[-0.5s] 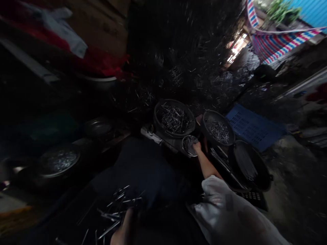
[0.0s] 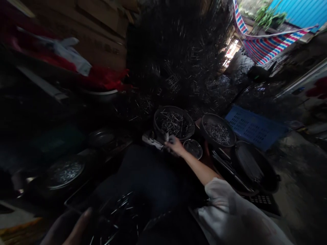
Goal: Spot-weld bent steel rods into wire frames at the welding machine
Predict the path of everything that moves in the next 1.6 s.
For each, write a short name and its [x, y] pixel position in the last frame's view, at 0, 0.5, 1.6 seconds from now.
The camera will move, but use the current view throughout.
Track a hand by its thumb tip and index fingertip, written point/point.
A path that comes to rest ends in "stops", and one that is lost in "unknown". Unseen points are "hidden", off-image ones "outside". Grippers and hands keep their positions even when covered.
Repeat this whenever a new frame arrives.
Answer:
bent steel wire frame: hidden [67, 218] [43, 232]
right hand: [165, 143]/[166, 140] [99, 213]/[86, 213] [70, 228]/[48, 228]

